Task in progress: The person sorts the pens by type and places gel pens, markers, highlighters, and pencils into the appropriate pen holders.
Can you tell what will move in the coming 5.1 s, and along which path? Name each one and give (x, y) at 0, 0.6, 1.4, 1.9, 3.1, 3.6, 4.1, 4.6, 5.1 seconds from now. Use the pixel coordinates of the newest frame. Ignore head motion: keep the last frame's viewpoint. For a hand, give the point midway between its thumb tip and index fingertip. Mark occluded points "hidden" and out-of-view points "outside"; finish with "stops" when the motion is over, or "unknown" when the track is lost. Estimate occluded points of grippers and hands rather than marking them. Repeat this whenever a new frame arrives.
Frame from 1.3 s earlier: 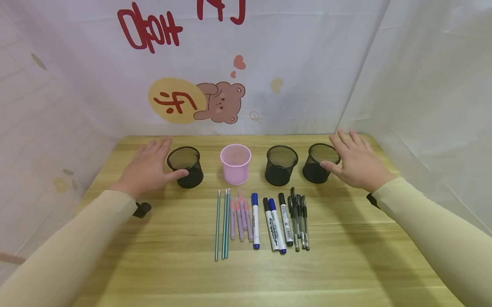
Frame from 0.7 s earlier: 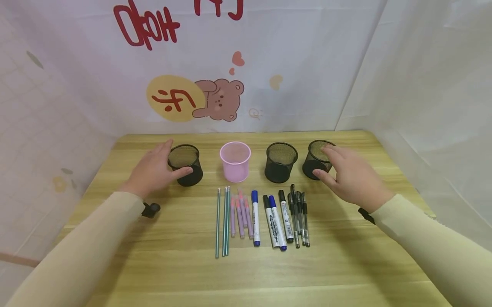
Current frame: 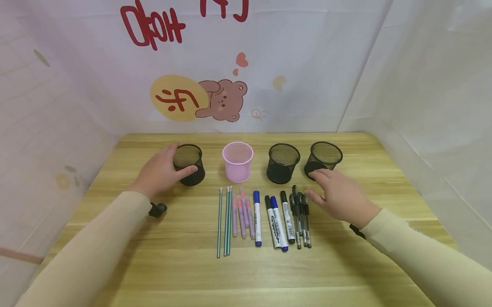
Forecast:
black gel pen: (307, 221) (308, 220) (325, 218) (314, 202) (289, 180) (261, 166) (239, 154) (216, 144) (199, 142)
right hand: (310, 183) (310, 206) (316, 209) (319, 206) (284, 182) (258, 169) (236, 158) (215, 148) (198, 145)

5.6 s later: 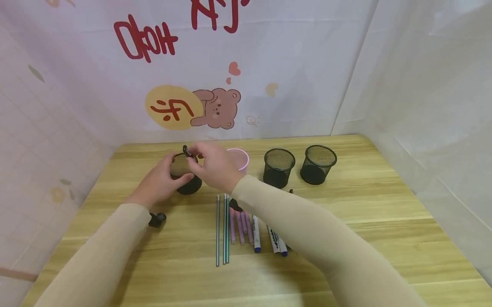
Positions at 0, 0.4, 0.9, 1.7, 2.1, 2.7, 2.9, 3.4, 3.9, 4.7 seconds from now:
black gel pen: (190, 155) (181, 151) (181, 160) (185, 166) (182, 173) stops
black gel pen: (301, 228) (301, 228) (301, 228) (301, 228) (301, 228) (301, 228) (301, 228) (301, 228) (301, 228) (312, 221)
right hand: (186, 156) (179, 154) (181, 163) (184, 167) (190, 164) (224, 164) (245, 166) (289, 183) (298, 201) (301, 204)

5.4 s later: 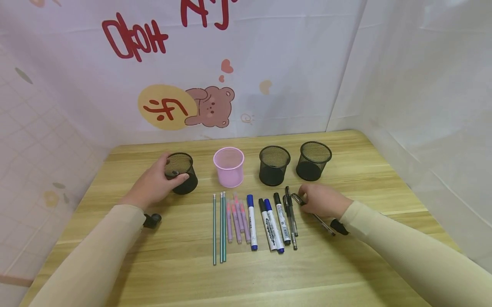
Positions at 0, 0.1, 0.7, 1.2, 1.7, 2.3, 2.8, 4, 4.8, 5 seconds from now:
black gel pen: (314, 215) (314, 215) (310, 203) (305, 197) (295, 192) (278, 184) (261, 174) (207, 155) (183, 155) (182, 158)
right hand: (302, 204) (303, 204) (302, 196) (295, 190) (286, 185) (273, 179) (256, 171) (206, 150) (182, 149) (180, 152)

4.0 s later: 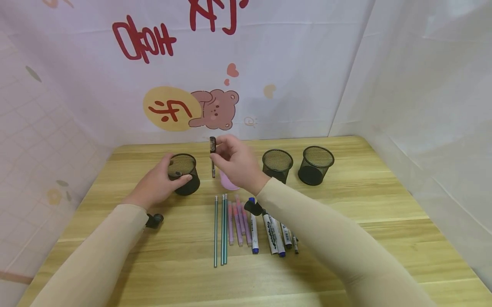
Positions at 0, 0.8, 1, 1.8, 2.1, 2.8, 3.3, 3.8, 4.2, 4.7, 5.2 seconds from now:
black gel pen: (213, 157) (188, 156) (187, 160) (185, 166) (183, 172) stops
right hand: (211, 151) (187, 151) (185, 153) (184, 164) (185, 163) (203, 160) (248, 160) (281, 178) (292, 191) (291, 201) (293, 200)

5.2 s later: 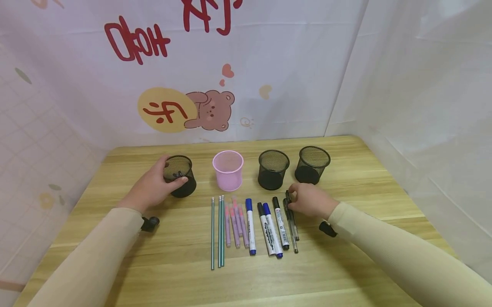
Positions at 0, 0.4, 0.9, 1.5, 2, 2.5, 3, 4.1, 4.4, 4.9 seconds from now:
black gel pen: (293, 216) (300, 216) (303, 215) (305, 210) (302, 206) (297, 201) (288, 196) (257, 178) (245, 174) (222, 165)
right hand: (290, 201) (294, 203) (296, 204) (297, 202) (294, 197) (288, 193) (280, 188) (252, 173) (241, 168) (219, 159)

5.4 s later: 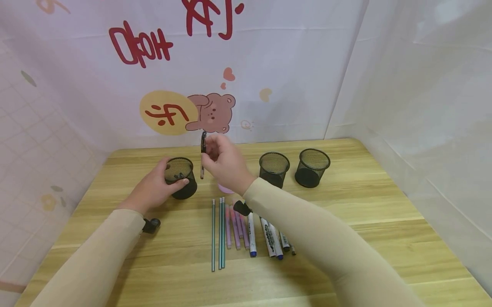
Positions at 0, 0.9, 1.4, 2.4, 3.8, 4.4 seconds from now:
black gel pen: (203, 154) (187, 157) (185, 165) (181, 170) stops
right hand: (203, 150) (187, 154) (185, 162) (199, 166) (272, 186) (282, 201)

